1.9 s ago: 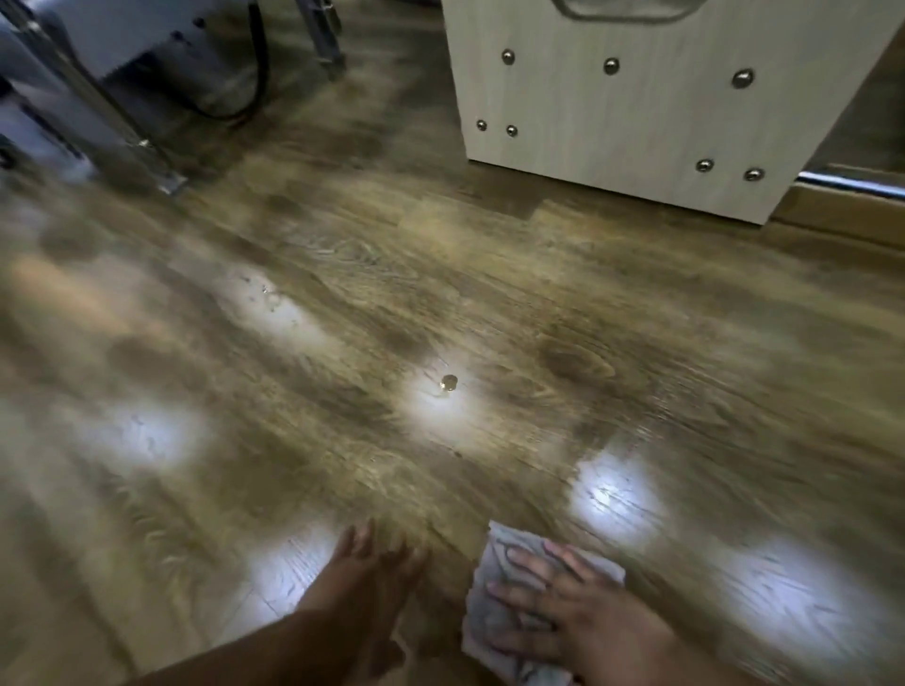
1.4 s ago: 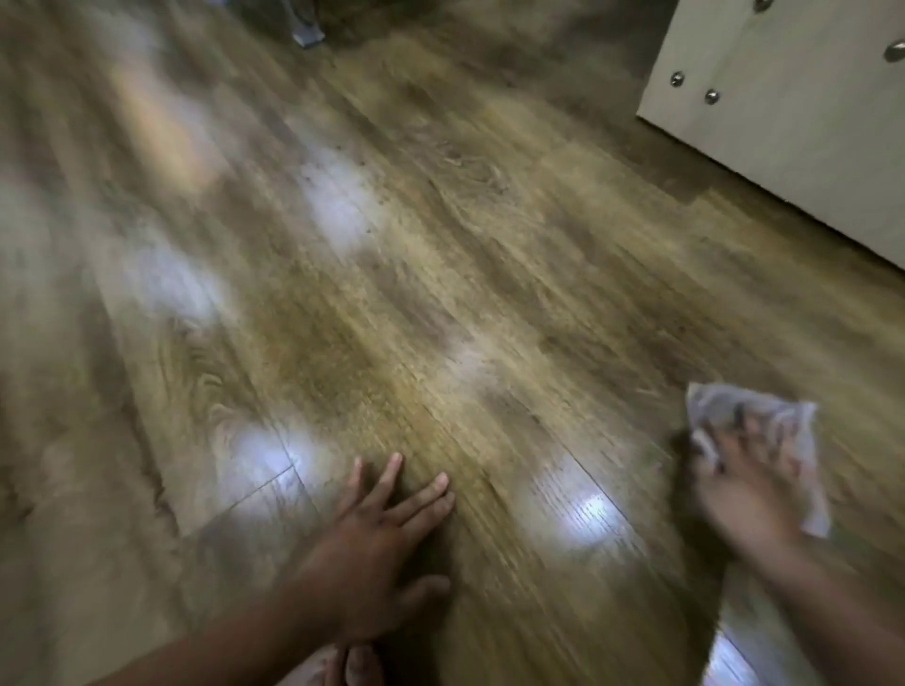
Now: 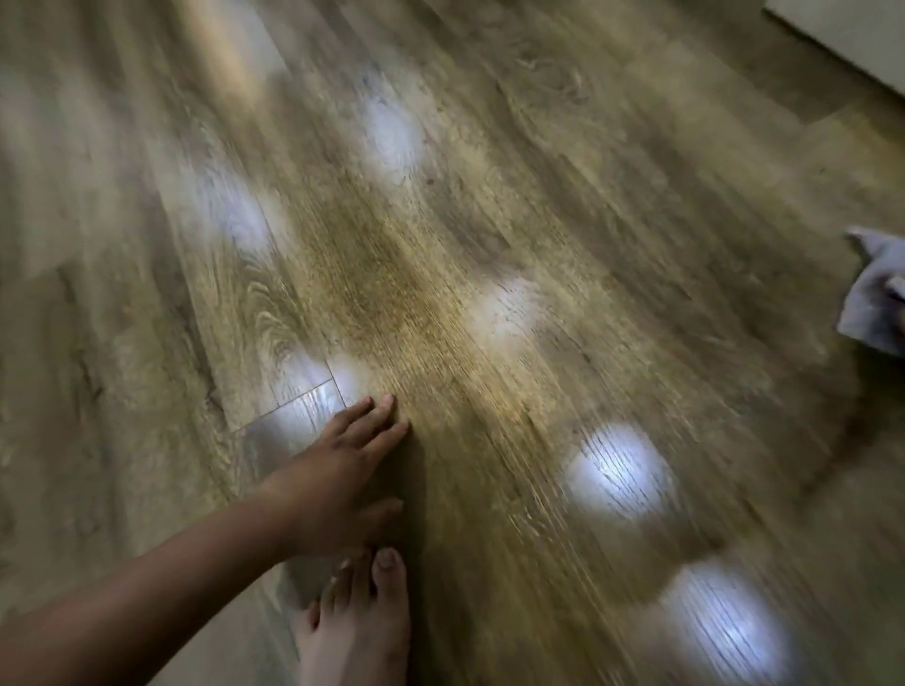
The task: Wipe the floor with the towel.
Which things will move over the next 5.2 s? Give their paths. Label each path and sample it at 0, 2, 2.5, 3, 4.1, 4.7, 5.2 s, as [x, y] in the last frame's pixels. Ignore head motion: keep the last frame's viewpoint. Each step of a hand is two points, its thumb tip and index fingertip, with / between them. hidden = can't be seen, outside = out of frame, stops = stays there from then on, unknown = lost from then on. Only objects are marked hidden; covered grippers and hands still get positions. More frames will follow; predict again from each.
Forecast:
small gray towel: [880, 290] [391, 298] [450, 223] [500, 158] [424, 123] [509, 71] [314, 166]
left hand: [406, 487]/[407, 409] [395, 222]/[393, 195] unknown
right hand: [784, 350]/[808, 329] [409, 332]/[385, 295] unknown

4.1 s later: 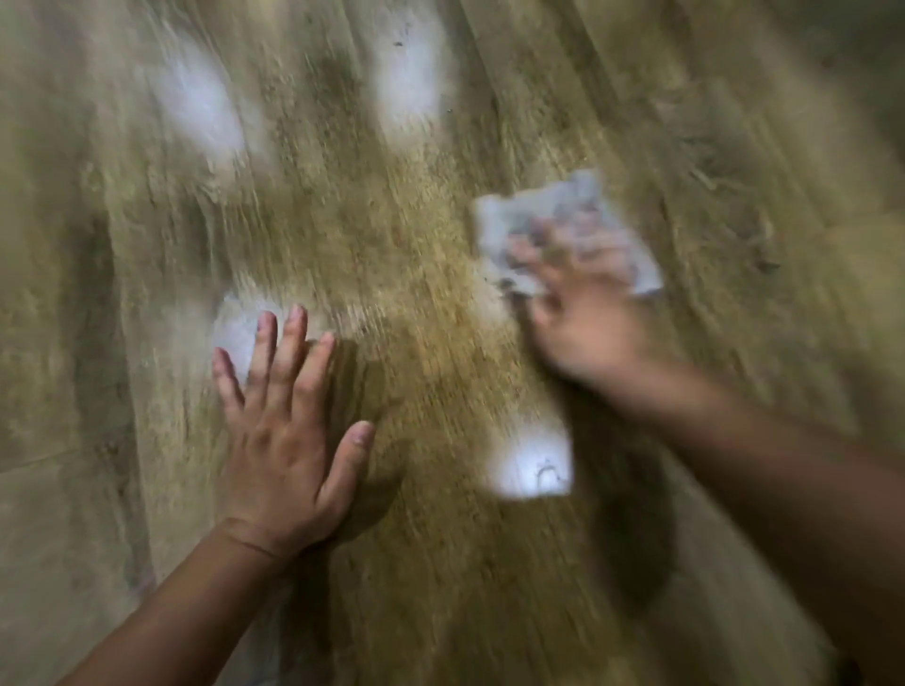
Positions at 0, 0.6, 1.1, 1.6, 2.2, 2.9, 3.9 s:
small gray towel: [561, 236] [687, 184] [383, 259] [489, 206] [742, 114] outside hidden
left hand: [369, 409]/[328, 332] [336, 266]/[318, 209] [310, 268]/[282, 198] [310, 254]/[265, 176] [365, 338]/[309, 197] unknown
right hand: [538, 280]/[544, 235] [663, 193]/[667, 175] [404, 294]/[374, 242] [444, 239]/[445, 189] [714, 152]/[692, 136] [897, 64]/[875, 76] unknown

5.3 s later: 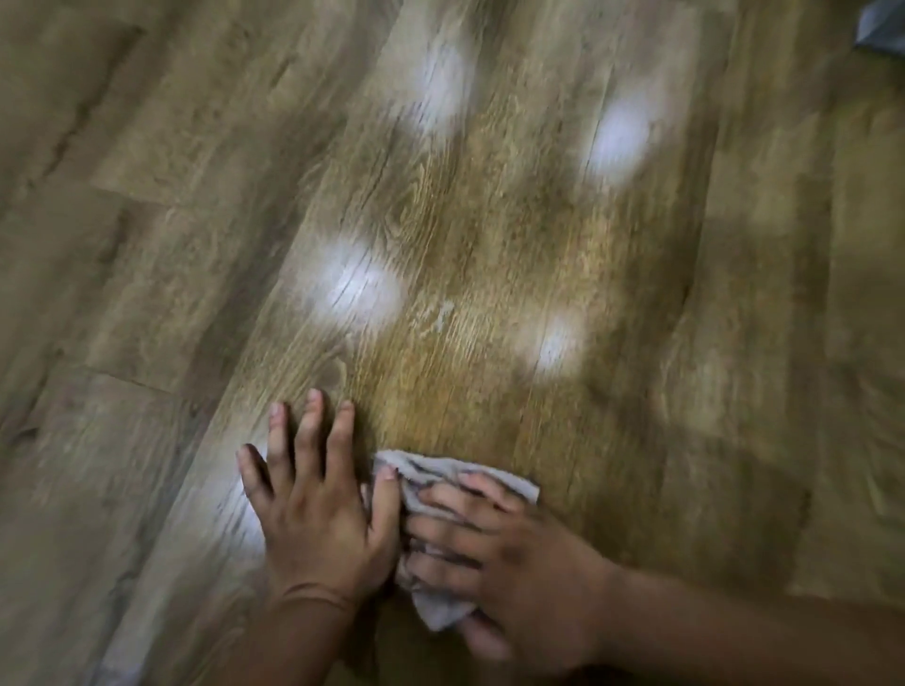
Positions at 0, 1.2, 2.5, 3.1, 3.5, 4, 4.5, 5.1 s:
small gray towel: [447, 523] outside [381, 119] outside [414, 333] [649, 387] [805, 437] [289, 131]
left hand: [381, 465]/[339, 413] [400, 465]/[340, 412] [397, 472]/[337, 417] [401, 464]/[341, 408] [405, 469]/[346, 408] [399, 467]/[343, 404] [403, 464]/[344, 403] [398, 473]/[342, 414]
right hand: [463, 605]/[409, 551] outside [338, 147]/[364, 126] outside [402, 389]/[373, 350] [680, 464]/[672, 416] [749, 478]/[751, 429] [282, 170]/[273, 137]

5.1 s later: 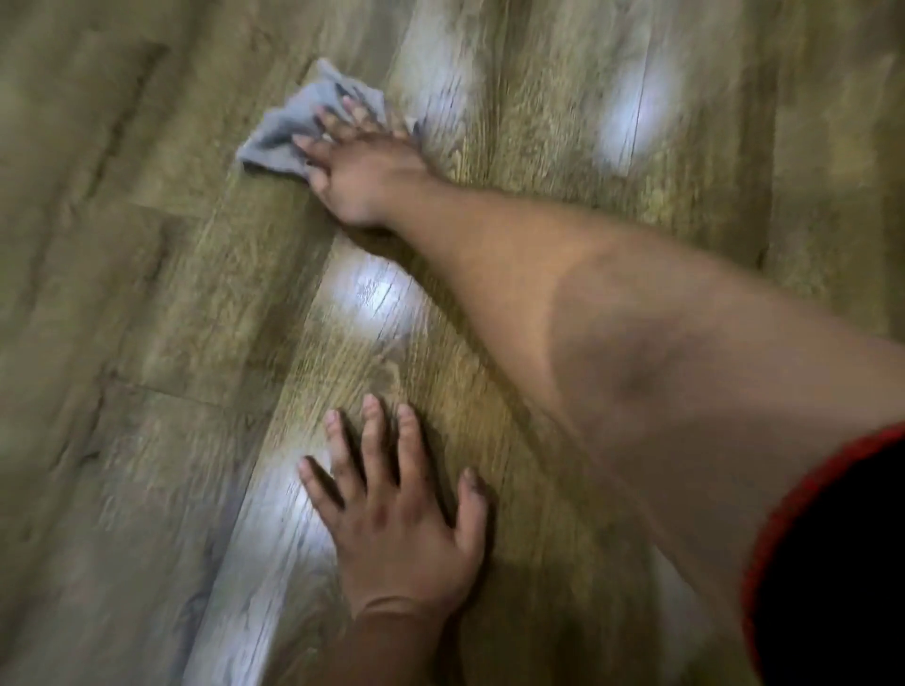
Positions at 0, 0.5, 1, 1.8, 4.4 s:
small gray towel: [320, 130] outside [382, 59] [433, 69] outside
left hand: [461, 476]/[396, 417] [464, 477]/[399, 418] [471, 474]/[405, 414] [469, 473]/[406, 410] [519, 268]/[493, 212]
right hand: [315, 171]/[303, 138] [840, 80]/[844, 85] [358, 101]/[355, 74] [420, 111]/[430, 83] outside

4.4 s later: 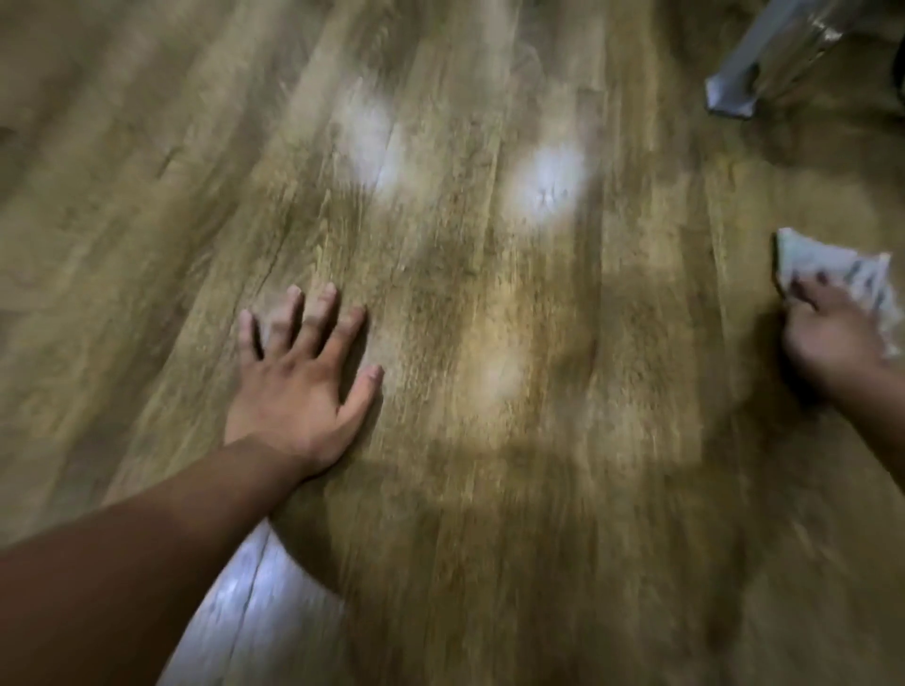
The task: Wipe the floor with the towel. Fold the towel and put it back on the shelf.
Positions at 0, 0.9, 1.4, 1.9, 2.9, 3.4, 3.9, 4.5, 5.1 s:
small gray towel: [837, 283] [135, 219] [643, 257] [801, 501] [156, 531] [296, 463] hidden hidden hidden
left hand: [373, 361]/[354, 304] [370, 380]/[355, 319] [373, 366]/[356, 303] [383, 368]/[365, 312] [144, 368]/[118, 309] [259, 541]/[292, 429] unknown
right hand: [812, 307]/[804, 284] [137, 293]/[96, 269] [644, 309]/[633, 280] [704, 565]/[720, 500] [206, 617]/[181, 559] [296, 412]/[264, 411] unknown

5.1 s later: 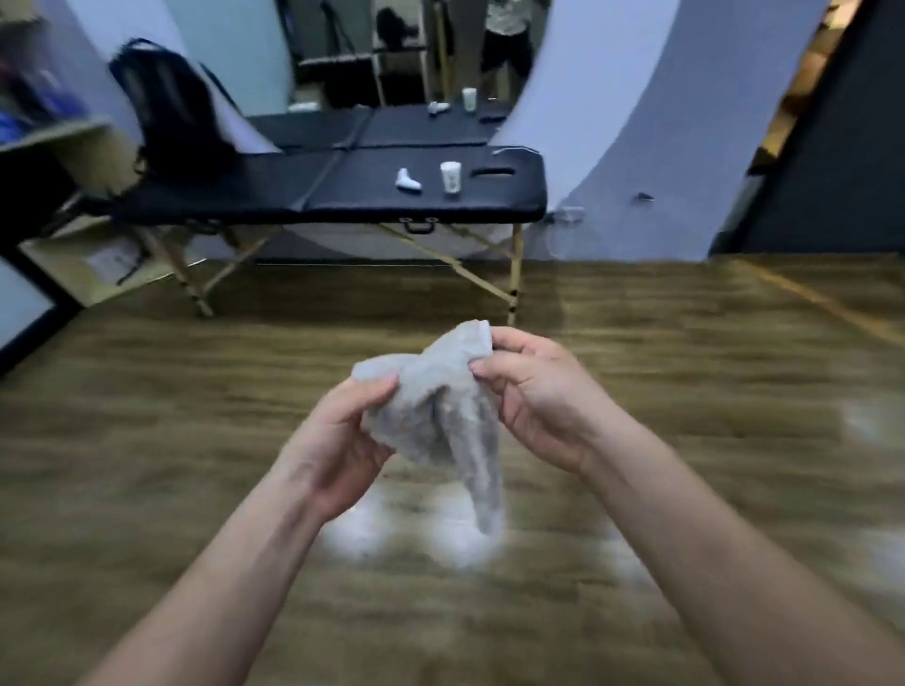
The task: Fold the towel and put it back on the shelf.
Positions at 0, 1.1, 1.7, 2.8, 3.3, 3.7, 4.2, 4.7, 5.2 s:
small gray towel: [441, 410] outside outside outside outside outside outside [21, 114] [41, 128]
left hand: [385, 376]/[414, 369] outside outside outside outside outside outside [9, 117]/[8, 111] [32, 136]/[30, 129]
right hand: [454, 372]/[440, 340] outside outside outside outside outside outside [37, 106]/[37, 108] [60, 132]/[58, 121]

